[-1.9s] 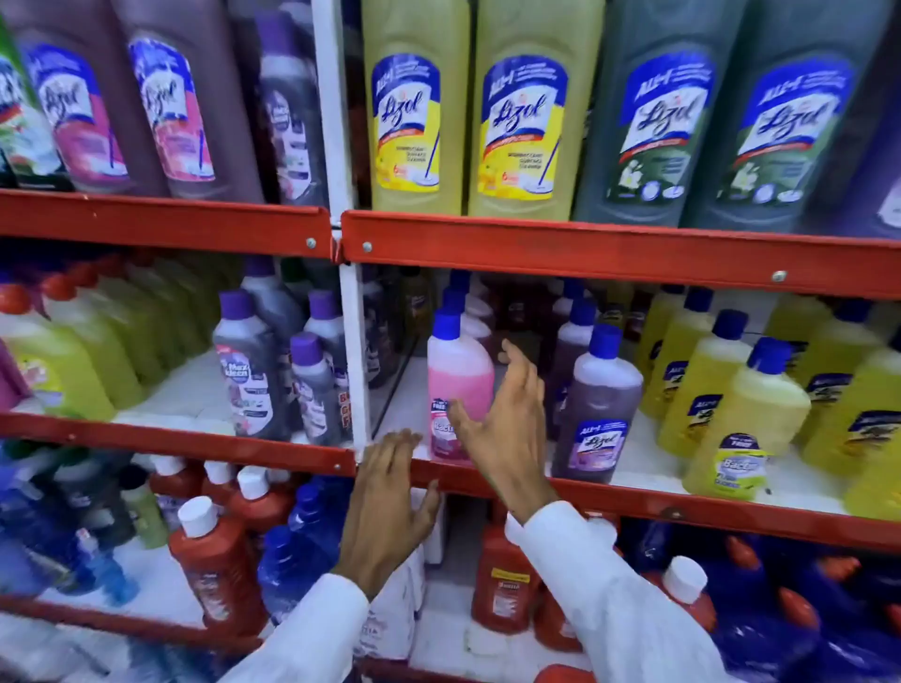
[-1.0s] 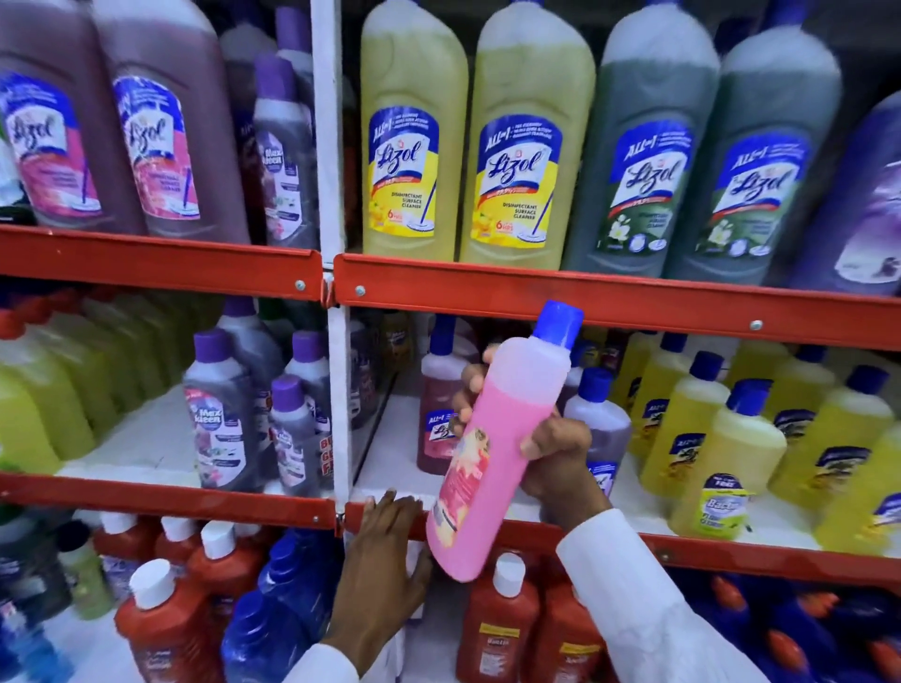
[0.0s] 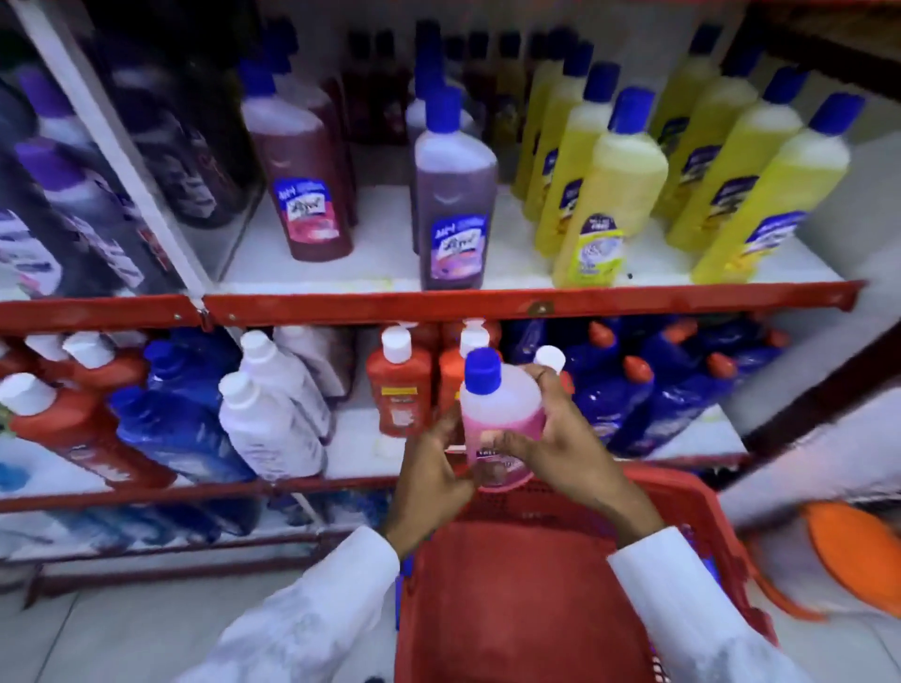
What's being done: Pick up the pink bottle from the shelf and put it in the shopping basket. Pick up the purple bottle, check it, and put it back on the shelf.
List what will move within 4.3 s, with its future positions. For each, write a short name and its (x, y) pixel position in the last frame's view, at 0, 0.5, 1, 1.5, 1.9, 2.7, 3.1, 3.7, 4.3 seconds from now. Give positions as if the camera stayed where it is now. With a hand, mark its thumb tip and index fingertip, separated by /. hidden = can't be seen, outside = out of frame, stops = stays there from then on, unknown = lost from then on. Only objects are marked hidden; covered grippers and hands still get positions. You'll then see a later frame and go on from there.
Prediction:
pink bottle with blue cap: (500, 420) (506, 508) (493, 513) stops
purple Lizol bottle: (453, 200) (453, 200) (453, 200) (453, 200) (453, 200) (546, 167) (571, 160) (496, 196) (466, 193)
left hand: (505, 468)/(487, 408) (491, 529)/(491, 503) (471, 540)/(474, 518) (467, 402)/(464, 342) (427, 353)/(412, 290) (420, 350)/(417, 296) (423, 354)/(420, 296) (425, 356)/(421, 297) (417, 360)/(403, 281)
right hand: (479, 437)/(505, 374) (499, 528)/(504, 493) (493, 533)/(495, 502) (525, 357)/(521, 337) (434, 244)/(507, 205) (584, 163)/(512, 97) (553, 170)/(547, 95) (461, 214)/(567, 119) (416, 173)/(502, 147)

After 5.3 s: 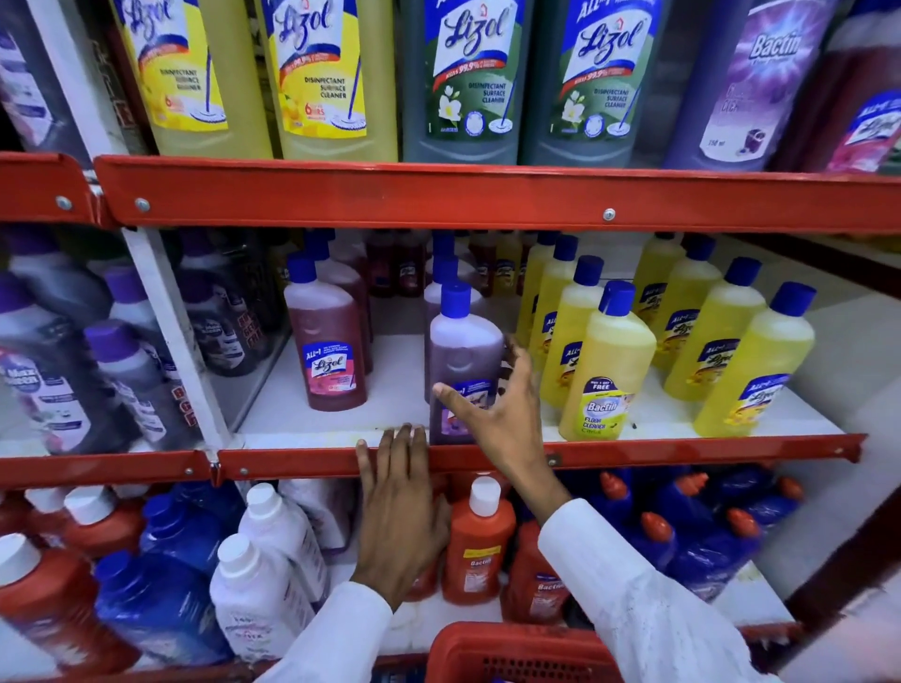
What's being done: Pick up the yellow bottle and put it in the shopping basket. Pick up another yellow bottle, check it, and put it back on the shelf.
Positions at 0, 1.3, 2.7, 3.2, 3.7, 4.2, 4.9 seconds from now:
yellow Bactin bottle: (607, 366) (789, 366) (631, 679) outside outside outside hidden
yellow Lizol bottle: (756, 363) (756, 363) (756, 363) (756, 363) (756, 363) (756, 363) (813, 345)
left hand: (438, 503)/(417, 438) (554, 490)/(544, 438) outside outside outside (702, 501)/(693, 447) (668, 499)/(668, 422)
right hand: (441, 385)/(504, 338) (751, 399)/(687, 324) outside/(622, 652) outside outside (757, 453)/(761, 429) (806, 363)/(783, 336)

